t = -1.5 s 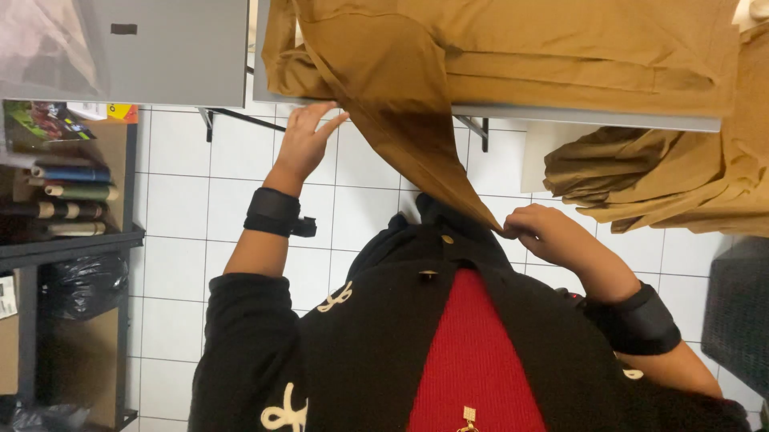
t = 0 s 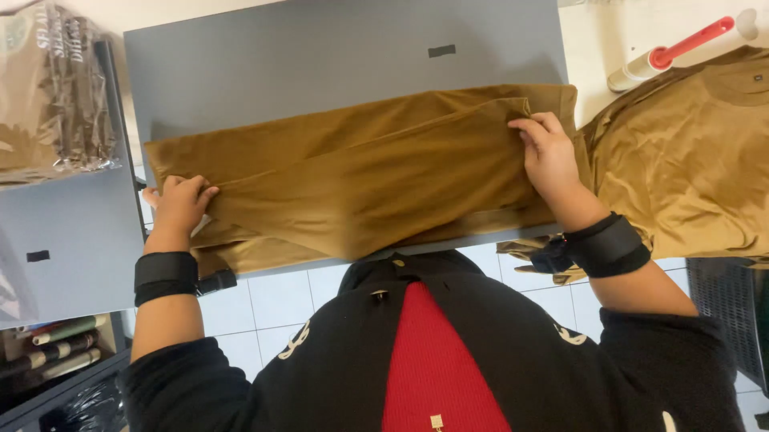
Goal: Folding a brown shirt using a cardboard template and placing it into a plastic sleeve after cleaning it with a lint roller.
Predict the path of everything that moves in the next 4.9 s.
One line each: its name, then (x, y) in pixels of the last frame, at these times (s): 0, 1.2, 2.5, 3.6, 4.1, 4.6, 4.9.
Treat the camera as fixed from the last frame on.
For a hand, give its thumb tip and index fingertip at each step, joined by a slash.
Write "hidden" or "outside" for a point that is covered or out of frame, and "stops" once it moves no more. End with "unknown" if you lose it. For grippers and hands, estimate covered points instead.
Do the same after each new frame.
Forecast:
brown long-sleeved shirt: (367, 178) (362, 175) (361, 201) (361, 201) (361, 201) (361, 201) (389, 201)
white cardboard template: (202, 223) (202, 223) (129, 251) outside outside (66, 299) (66, 299)
left hand: (215, 189)/(208, 188) (252, 226)/(212, 205) (104, 261)/(99, 269) outside (59, 272)/(5, 250) (228, 247)/(185, 229) (273, 233)/(238, 215)
right hand: (524, 135)/(514, 124) (531, 141)/(545, 105) (533, 180)/(545, 152) unknown

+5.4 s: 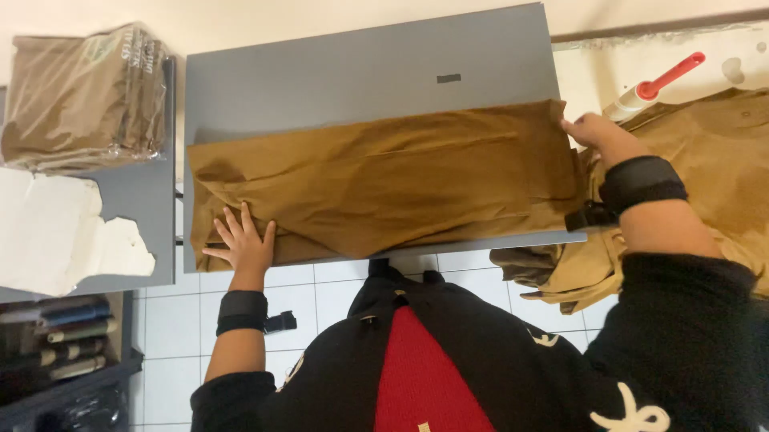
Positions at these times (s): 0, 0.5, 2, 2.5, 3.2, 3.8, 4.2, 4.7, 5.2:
brown long-sleeved shirt: (384, 184) (366, 191) (362, 166) (359, 176) (340, 192) (330, 190) (330, 188) (346, 190) (346, 188)
left hand: (273, 225)/(243, 206) (276, 227)/(244, 208) (382, 200)/(376, 173) (281, 222)/(262, 194) (256, 259)/(237, 231) (244, 227)/(238, 201) (254, 191)/(254, 196) (249, 203)/(248, 207) (308, 229)/(293, 196)
right hand: (560, 123)/(576, 131) (544, 174)/(576, 173) (556, 90)/(558, 53) (583, 148)/(599, 135) (553, 124)/(555, 118) (540, 162)/(547, 137) (535, 155)/(523, 142) (543, 179)/(537, 153) (556, 169)/(572, 165)

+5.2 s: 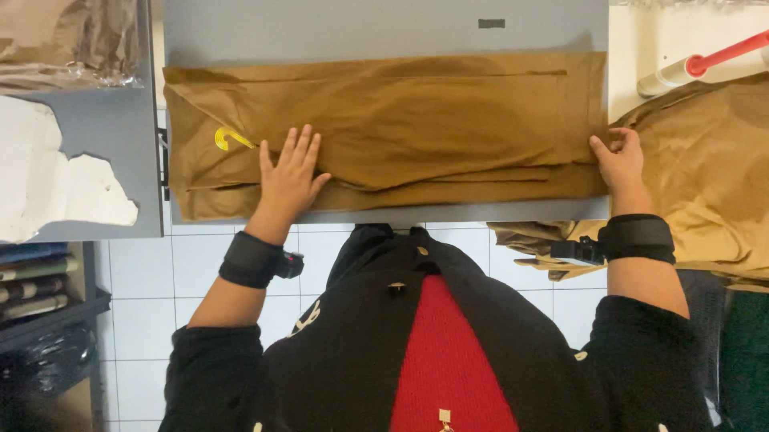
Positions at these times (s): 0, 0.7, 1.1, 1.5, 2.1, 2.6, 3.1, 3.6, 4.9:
brown long-sleeved shirt: (387, 134) (371, 137) (374, 132) (351, 134) (353, 127) (360, 117) (365, 118) (357, 118) (394, 109)
left hand: (327, 176)/(313, 136) (332, 170)/(322, 134) (339, 172)/(324, 135) (370, 170)/(360, 134) (386, 177)/(374, 137) (384, 166)/(378, 127) (386, 164)/(381, 125) (382, 164)/(376, 125) (333, 169)/(330, 142)
right hand: (596, 136)/(611, 132) (585, 155)/(595, 144) (593, 137)/(618, 79) (474, 114)/(467, 51) (490, 172)/(511, 147) (497, 90)/(510, 96) (508, 82)/(527, 72) (499, 128)/(500, 130) (354, 113)/(361, 86)

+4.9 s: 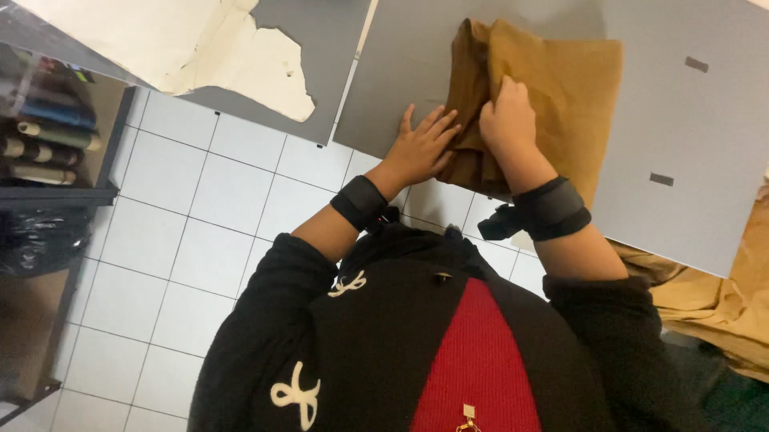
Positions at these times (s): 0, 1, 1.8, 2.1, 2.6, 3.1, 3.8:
brown long-sleeved shirt: (535, 114) (532, 122) (549, 135) (561, 124) (571, 127) (583, 145) (613, 155)
left hand: (450, 154)/(457, 127) (431, 142)/(438, 117) (403, 158)/(403, 142) (436, 164)/(428, 150) (442, 161)/(434, 153) (435, 200)/(433, 149) (463, 174)/(491, 147)
right hand: (488, 106)/(505, 81) (490, 198)/(475, 175) (600, 183)/(599, 188) (548, 206)/(561, 206) (571, 200)/(580, 201) (572, 226)/(578, 204) (618, 222)/(597, 197)

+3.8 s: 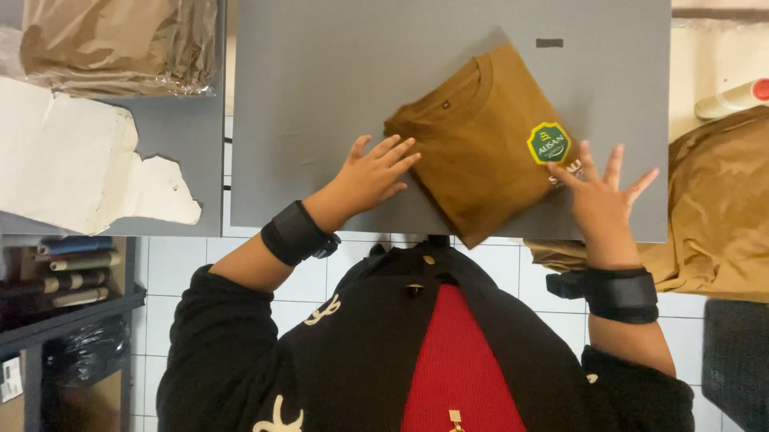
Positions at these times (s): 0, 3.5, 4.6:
brown long-sleeved shirt: (483, 144) (332, 106) (426, 143)
clear plastic sleeve: hidden outside (328, 167)
left hand: (400, 186)/(415, 156) outside (376, 162)/(378, 159)

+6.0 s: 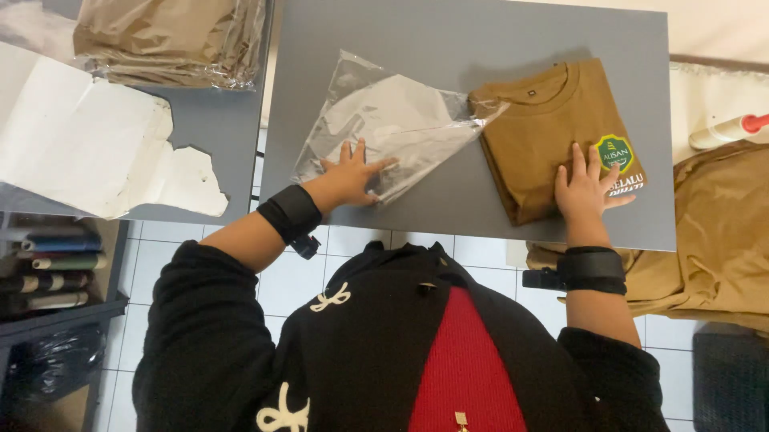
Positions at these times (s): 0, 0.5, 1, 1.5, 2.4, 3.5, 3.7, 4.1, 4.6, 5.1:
brown long-sleeved shirt: (555, 139) (555, 139) (579, 175) (603, 185) (591, 189) (553, 182) (552, 188) (516, 204) (509, 163) (505, 160)
clear plastic sleeve: (390, 130) (406, 148) (373, 129) (402, 126) (432, 152) (453, 97) stops
left hand: (375, 202)/(392, 163) (379, 192)/(395, 166) (353, 181)/(356, 154) (379, 196)/(376, 169) (355, 192)/(353, 171) (426, 229)/(452, 195) (438, 235)/(465, 187) (443, 226)/(475, 220) (448, 162)/(436, 159) (455, 148)/(430, 150)
right hand: (560, 171)/(575, 147) (562, 172)/(580, 147) (581, 217)/(584, 191) (454, 216)/(450, 207) (601, 224)/(611, 197) (594, 251)/(580, 233) (592, 248)/(583, 234) (584, 235)/(567, 225) (576, 150)/(581, 152) (566, 151)/(581, 124)

